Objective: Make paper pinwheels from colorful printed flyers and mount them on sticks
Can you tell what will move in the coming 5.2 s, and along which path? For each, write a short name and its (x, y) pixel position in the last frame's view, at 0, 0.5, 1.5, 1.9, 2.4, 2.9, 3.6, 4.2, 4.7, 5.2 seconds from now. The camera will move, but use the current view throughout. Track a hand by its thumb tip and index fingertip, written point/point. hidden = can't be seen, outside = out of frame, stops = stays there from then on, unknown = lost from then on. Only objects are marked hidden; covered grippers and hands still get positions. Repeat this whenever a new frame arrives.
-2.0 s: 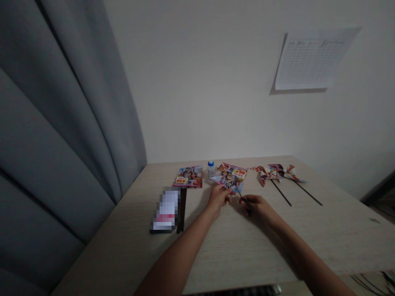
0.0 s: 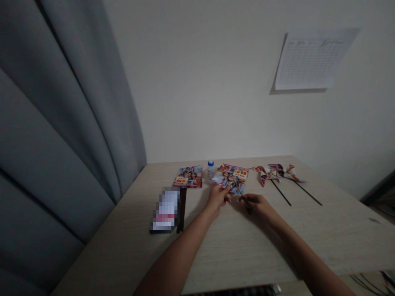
colorful printed flyer square: (232, 178) (232, 178) (232, 178) (230, 178) (232, 176) (233, 177) (234, 181) (232, 188) (231, 195) (232, 197)
black-handled scissors: (243, 198) (243, 198) (244, 199) (244, 198) (243, 198) (243, 199) (249, 199) (250, 206) (252, 208) (262, 204)
left hand: (232, 185)/(230, 189) (232, 186)/(230, 189) (228, 183)/(225, 187) (227, 183)/(224, 187) (228, 182)/(225, 186) (228, 182)/(225, 186) (227, 184)/(220, 186) (229, 192)/(230, 184) (228, 201)/(227, 193) (232, 203)/(226, 195)
right hand: (241, 203)/(240, 205) (242, 203)/(242, 205) (243, 202)/(241, 201) (244, 203)/(240, 203) (242, 202)/(240, 204) (243, 204)/(240, 204) (247, 204)/(245, 206) (252, 212)/(249, 213) (258, 213)/(252, 208) (272, 211)/(264, 206)

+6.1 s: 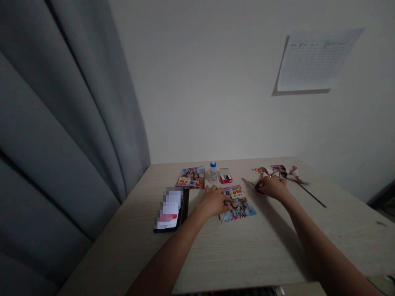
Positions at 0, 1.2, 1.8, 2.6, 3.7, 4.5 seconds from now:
colorful printed flyer square: (236, 203) (232, 202) (227, 205) stops
clear glue bottle with blue cap: (214, 172) (214, 172) (214, 172) (214, 172) (214, 174) (221, 176)
left hand: (232, 209)/(231, 203) (224, 207)/(225, 198) (223, 207)/(223, 196) (219, 195)/(219, 191) (215, 183)/(210, 174) (220, 185)/(217, 176)

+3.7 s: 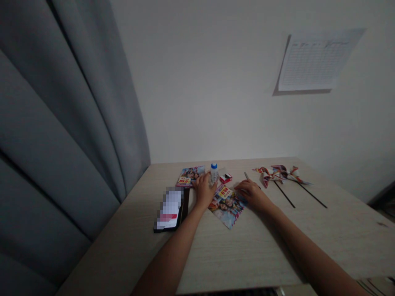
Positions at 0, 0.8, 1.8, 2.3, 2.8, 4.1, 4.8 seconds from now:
clear glue bottle with blue cap: (214, 173) (222, 175) (233, 182) (242, 182) (239, 182) (235, 189) (237, 185)
left hand: (215, 182)/(211, 174) (220, 185)/(218, 176) (229, 192)/(227, 181) (219, 205)/(224, 196) (225, 209)/(226, 198) (226, 209)/(225, 197) (224, 196)/(222, 191)
right hand: (238, 191)/(234, 191) (240, 189)/(233, 185) (242, 189)/(231, 179) (245, 185)/(240, 173) (238, 184)/(238, 186) (233, 192)/(237, 193) (244, 187)/(236, 176)

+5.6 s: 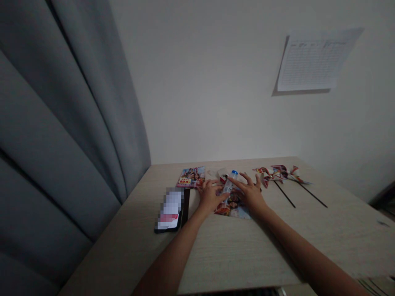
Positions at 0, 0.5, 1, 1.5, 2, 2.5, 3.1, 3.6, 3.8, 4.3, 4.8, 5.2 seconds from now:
clear glue bottle with blue cap: (230, 183) (226, 178) (215, 173) (215, 174) (214, 176) (210, 178) (209, 177) (214, 172) stops
left hand: (228, 194)/(225, 189) (222, 189)/(220, 185) (212, 184)/(210, 180) (211, 185)/(210, 182) (210, 186)/(209, 182) (209, 187)/(209, 184) (209, 186)/(207, 184) (211, 188)/(211, 182) (211, 188)/(210, 181) (220, 199)/(219, 196) (222, 204)/(221, 196) (222, 205)/(220, 197)
right hand: (235, 190)/(228, 178) (238, 189)/(230, 178) (241, 186)/(235, 174) (242, 187)/(236, 173) (242, 187)/(236, 173) (243, 187)/(236, 173) (248, 197)/(235, 191) (248, 200)/(235, 197) (246, 202)/(233, 199) (240, 202)/(233, 199) (237, 213)/(236, 205) (236, 217)/(235, 207)

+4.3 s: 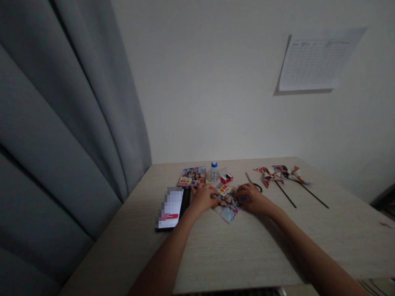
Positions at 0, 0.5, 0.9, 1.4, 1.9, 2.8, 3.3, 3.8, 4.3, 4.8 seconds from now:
left hand: (220, 199)/(220, 196) (222, 204)/(221, 196) (223, 204)/(221, 196) (221, 205)/(221, 196) (220, 205)/(221, 196) (221, 206)/(220, 194) (222, 204)/(226, 197) (221, 205)/(229, 199) stops
right hand: (240, 202)/(233, 199) (237, 213)/(236, 204) (236, 217)/(235, 207) (237, 209)/(234, 205) (236, 208)/(235, 208) (234, 202)/(236, 204) (234, 201)/(236, 203) (234, 202)/(237, 202) (234, 201)/(237, 202) (233, 203)/(232, 201)

